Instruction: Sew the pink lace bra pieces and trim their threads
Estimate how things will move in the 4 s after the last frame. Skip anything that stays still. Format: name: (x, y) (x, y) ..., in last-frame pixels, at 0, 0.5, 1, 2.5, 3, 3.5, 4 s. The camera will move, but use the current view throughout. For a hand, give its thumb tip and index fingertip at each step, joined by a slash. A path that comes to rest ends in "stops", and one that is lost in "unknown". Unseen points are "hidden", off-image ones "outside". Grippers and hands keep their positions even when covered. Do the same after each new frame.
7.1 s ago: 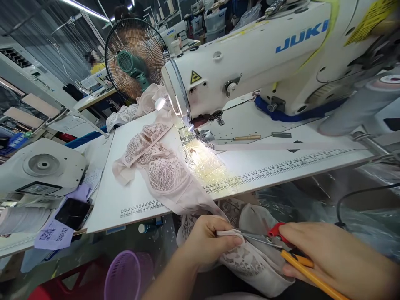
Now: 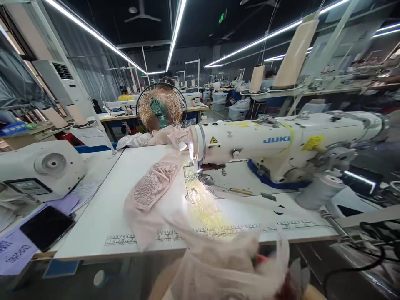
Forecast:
red and orange handled scissors: hidden (276, 297) outside (221, 281) (228, 298) outside outside
pink lace bra: hidden outside outside outside outside (233, 292) (240, 299)

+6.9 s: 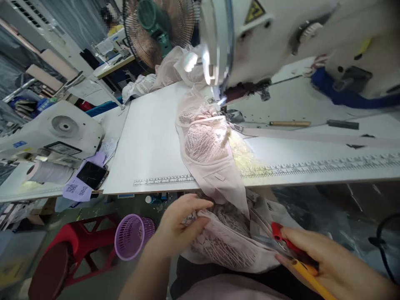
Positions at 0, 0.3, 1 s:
pink lace bra: (225, 240) (261, 265) (278, 265)
left hand: (207, 219)/(214, 206) (271, 242)/(273, 202) (293, 239)/(288, 240)

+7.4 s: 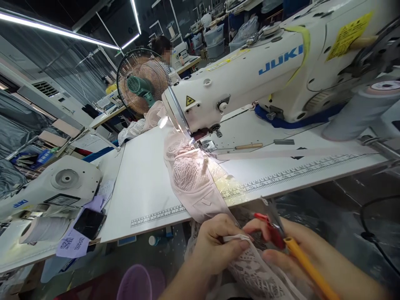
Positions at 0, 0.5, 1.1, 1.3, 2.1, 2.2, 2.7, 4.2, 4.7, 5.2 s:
red and orange handled scissors: (279, 232) (278, 238) (280, 237) (283, 244) (273, 236) (274, 242) (281, 280) hidden (291, 283) outside
pink lace bra: (251, 268) (247, 270) (250, 276) (252, 278) (252, 282) (246, 274) (232, 258) (212, 283) (219, 294) outside
left hand: (252, 244)/(253, 244) (238, 240)/(232, 238) (242, 245)/(235, 252) (244, 246)/(236, 252) (242, 243)/(241, 249) (235, 238)/(235, 243) (209, 229)/(210, 233) (163, 254)/(164, 255) (171, 273)/(171, 274) outside/(177, 299)
right hand: (257, 247)/(260, 239) (249, 244)/(259, 249) (250, 248)/(251, 243) (252, 246)/(255, 254) (248, 241)/(251, 248) (250, 246)/(246, 243) (280, 280)/(270, 276) unknown

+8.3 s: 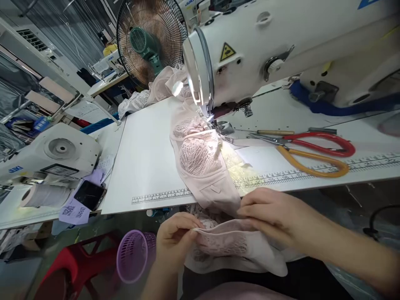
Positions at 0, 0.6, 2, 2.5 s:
pink lace bra: (228, 242) (221, 247) (232, 267) (226, 273)
left hand: (196, 229)/(200, 230) (194, 236)/(196, 239) outside outside
right hand: (245, 218)/(238, 224) (245, 230)/(247, 243) unknown

